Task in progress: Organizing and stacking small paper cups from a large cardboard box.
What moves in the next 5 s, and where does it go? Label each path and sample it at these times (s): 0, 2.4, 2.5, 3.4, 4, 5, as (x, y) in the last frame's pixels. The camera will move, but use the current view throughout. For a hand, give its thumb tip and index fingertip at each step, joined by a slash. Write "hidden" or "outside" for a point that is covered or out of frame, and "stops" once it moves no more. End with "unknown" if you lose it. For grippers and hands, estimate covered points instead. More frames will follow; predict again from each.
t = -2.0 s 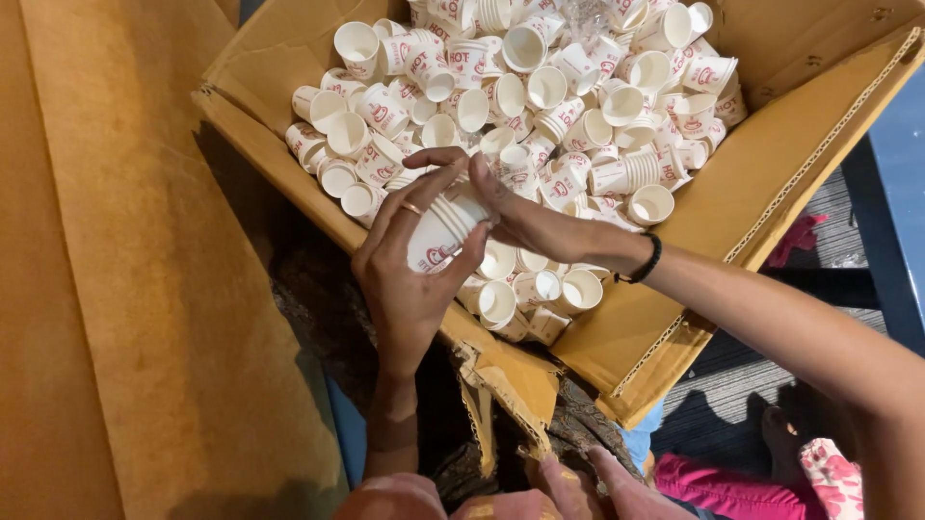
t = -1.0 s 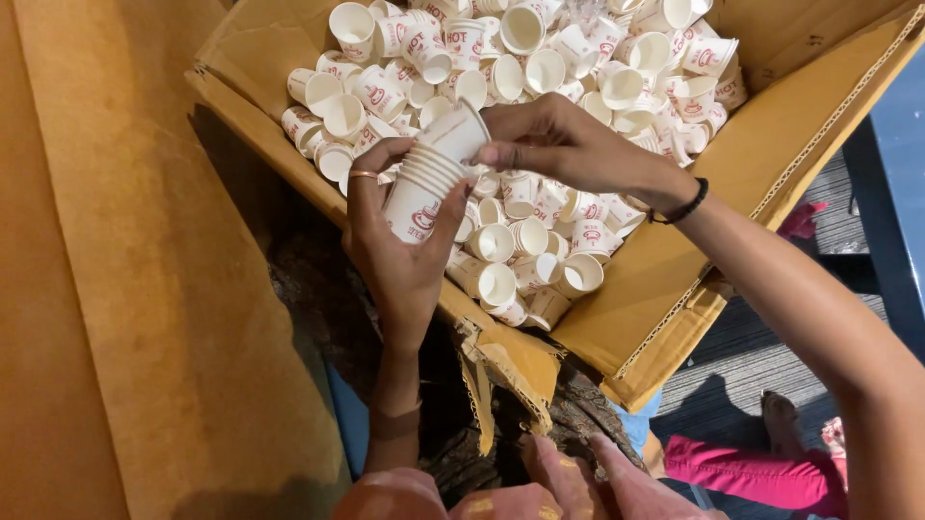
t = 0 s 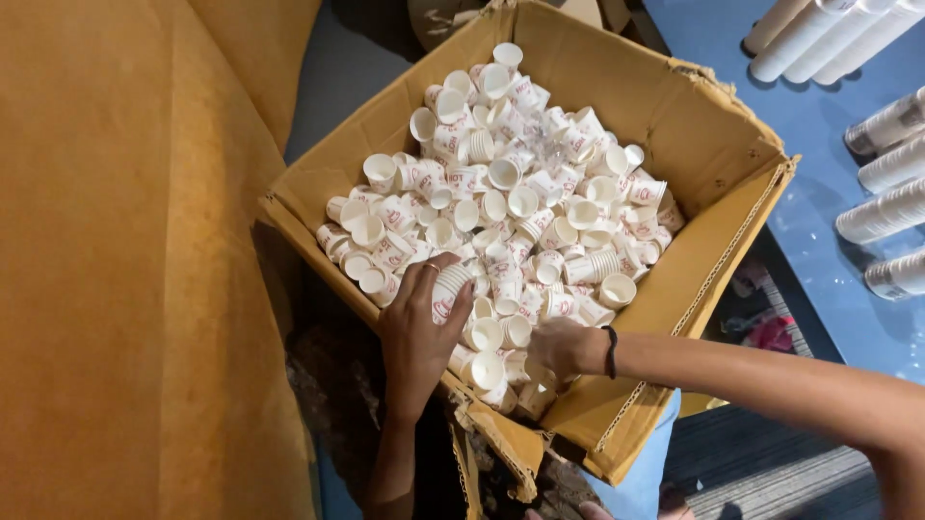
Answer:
tall stack of nested paper cups: (449, 290) (624, 303) (637, 308) (606, 312) (567, 333) (504, 368)
right hand: (561, 395)/(555, 363) (624, 318)/(620, 286) (645, 320)/(640, 286) (609, 323)/(617, 304) (561, 355)/(576, 313) (504, 407)/(499, 328)

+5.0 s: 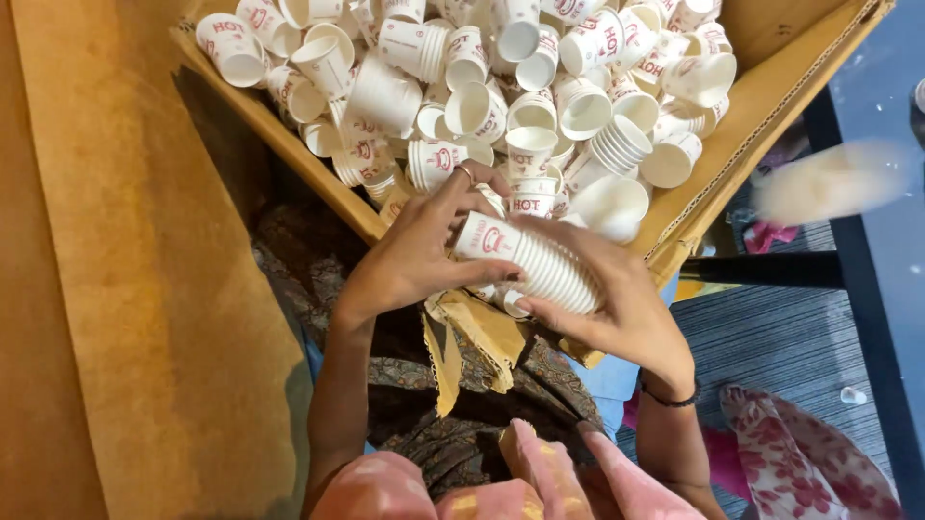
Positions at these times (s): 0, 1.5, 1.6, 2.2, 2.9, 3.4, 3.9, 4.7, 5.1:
tall stack of nested paper cups: (529, 263) (613, 253) (601, 263) (617, 227) (623, 228) (630, 225) (579, 260) (572, 261) (636, 231)
white paper cup with red print: hidden (529, 173) (533, 203) hidden hidden hidden hidden hidden hidden
short stack of paper cups: (437, 162) (437, 162) (437, 162) (437, 162) (437, 162) (437, 162) (454, 137) hidden hidden
white paper cup with red print: (474, 111) (474, 111) (474, 111) (474, 111) (474, 111) (474, 111) (474, 111) (474, 111) (483, 137)
left hand: (516, 269)/(505, 192) (525, 213)/(516, 137) (521, 230)/(537, 163) (550, 310)/(540, 258) (552, 363)/(558, 325) (480, 210)/(468, 165) (441, 139)/(433, 124) (538, 200)/(535, 132) (463, 175)/(456, 140)
right hand: (526, 305)/(527, 216) (611, 279)/(628, 214) (587, 286)/(606, 224) (613, 259)/(622, 187) (624, 246)/(654, 186) (622, 253)/(663, 198) (567, 296)/(617, 213) (546, 368)/(570, 216) (635, 341)/(644, 187)

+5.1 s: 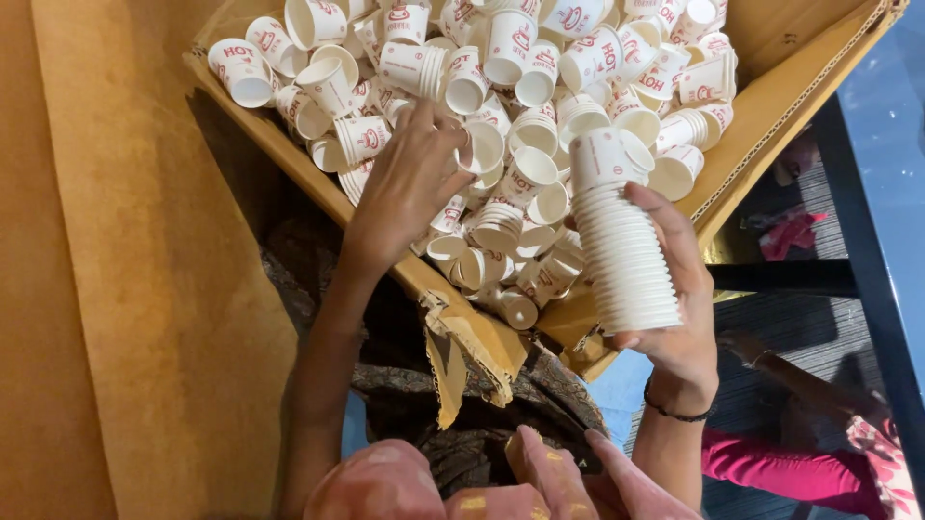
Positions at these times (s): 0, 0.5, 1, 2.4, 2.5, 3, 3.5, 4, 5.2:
tall stack of nested paper cups: (624, 234) (609, 295) (690, 237) (603, 289) (567, 278) (496, 255) (519, 289) (522, 287) (514, 275)
short stack of paper cups: (499, 225) (503, 227) (507, 229) (506, 219) (495, 198) hidden hidden hidden hidden
left hand: (464, 183)/(456, 149) (557, 264)/(572, 233) (495, 244)/(502, 209) (512, 269)/(532, 185) (501, 220)/(499, 134) (453, 198)/(509, 174) (513, 237)/(558, 238) (516, 242)/(552, 216) (508, 241)/(530, 206)
right hand: (621, 341)/(635, 190) (663, 388)/(603, 207) (768, 336)/(709, 187) (663, 348)/(616, 249) (584, 334)/(597, 238) (576, 348)/(552, 237) (566, 257)/(572, 180) (566, 237)/(591, 172) (542, 265)/(574, 167)

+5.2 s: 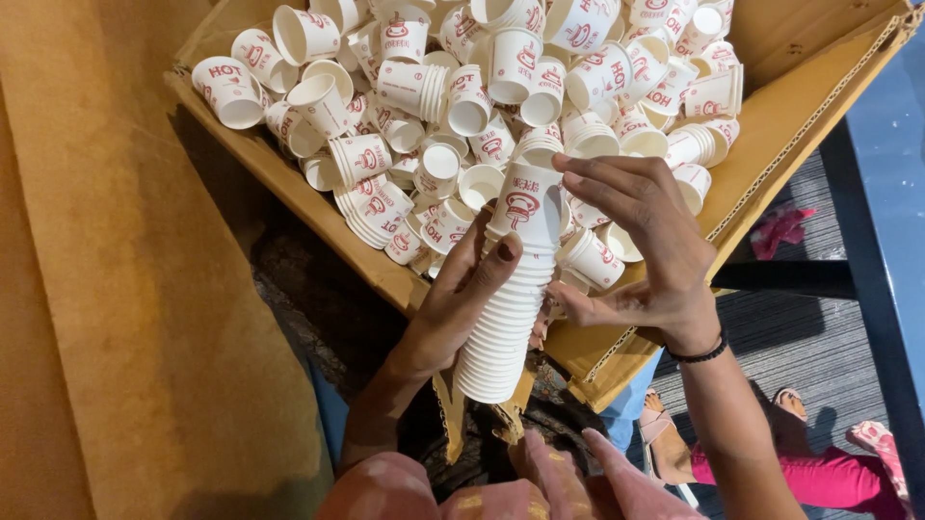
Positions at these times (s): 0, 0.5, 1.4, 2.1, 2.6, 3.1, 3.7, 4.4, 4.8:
left hand: (505, 250)/(525, 210) (499, 240)/(518, 205) (502, 237)/(514, 202) (505, 239)/(520, 204) (504, 237)/(519, 202) (501, 235)/(510, 195) (502, 236)/(519, 204) (498, 240)/(512, 203) (496, 228)/(511, 196)
right hand: (540, 275)/(576, 175) (530, 293)/(564, 182) (529, 317)/(553, 190) (529, 335)/(546, 194) (527, 339)/(538, 195) (528, 341)/(538, 195) (524, 347)/(536, 203) (528, 361)/(522, 219) (518, 352)/(522, 212)

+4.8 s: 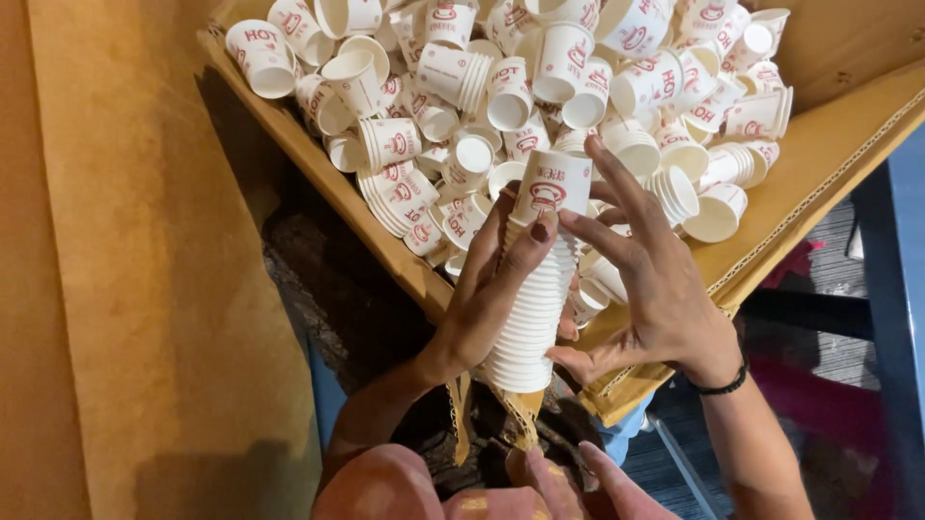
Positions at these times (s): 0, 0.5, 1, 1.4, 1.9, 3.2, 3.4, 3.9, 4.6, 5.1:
tall stack of nested paper cups: (538, 273) (532, 265) (526, 251) (519, 243) (502, 231) (483, 196) (488, 197) (484, 205) (498, 220) (676, 261)
clear plastic sleeve: hidden hidden hidden hidden hidden outside outside outside (546, 109) (546, 109)
left hand: (537, 226)/(549, 194) (528, 227)/(546, 198) (513, 215)/(530, 178) (509, 219)/(535, 182) (471, 190)/(516, 195) (433, 154)/(511, 153) (433, 150)/(512, 154) (437, 158)/(506, 171) (458, 173)/(525, 180) (560, 226)/(563, 205)
right hand: (541, 355)/(568, 213) (547, 368)/(554, 210) (540, 361)/(561, 228) (528, 336)/(567, 236) (542, 346)/(566, 332) unknown

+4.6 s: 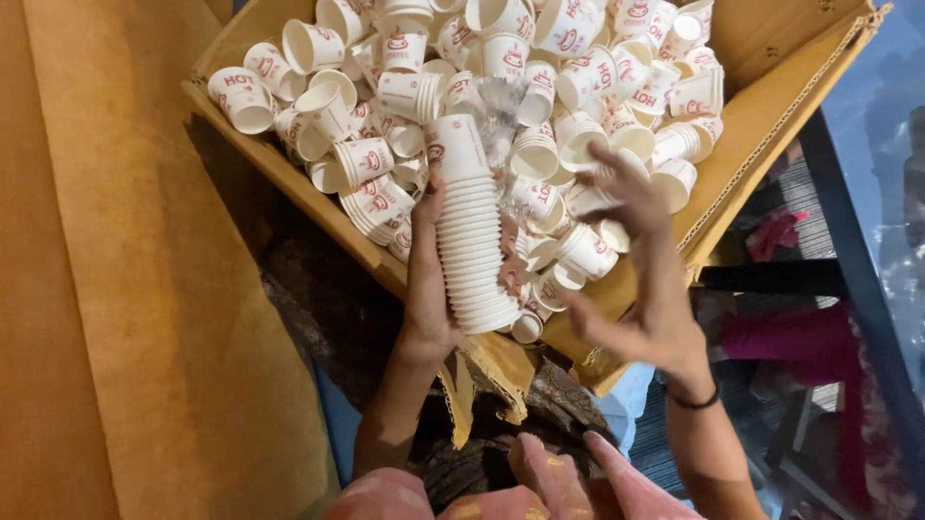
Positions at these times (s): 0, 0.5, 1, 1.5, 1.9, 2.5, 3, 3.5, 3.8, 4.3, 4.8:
tall stack of nested paper cups: (471, 227) (633, 242) (657, 200) (590, 309) (684, 266) (592, 275) (594, 271) (588, 252) (597, 230) (570, 196) (509, 216)
clear plastic sleeve: (500, 123) (500, 123) (490, 140) (520, 139) (508, 144) (510, 151) (512, 127) (565, 148) (588, 195) (577, 219) (534, 240)
left hand: (429, 188)/(492, 189) (529, 226)/(533, 208) (469, 209)/(482, 169) (505, 157)/(491, 147) (514, 174)/(516, 165) (532, 188)/(527, 177) (543, 230)/(549, 209) (575, 297)/(579, 282) (597, 358)/(607, 339) (617, 408)/(625, 393) (553, 307)/(551, 202)
right hand: (563, 277)/(606, 170) (669, 298)/(652, 183) (706, 244)/(665, 153) (661, 339)/(573, 255) (682, 265)/(689, 208) (627, 314)/(579, 221) (606, 315)/(600, 214) (605, 273)/(635, 256) (624, 263)/(679, 279) (592, 233)/(645, 225) (557, 277)/(590, 232)

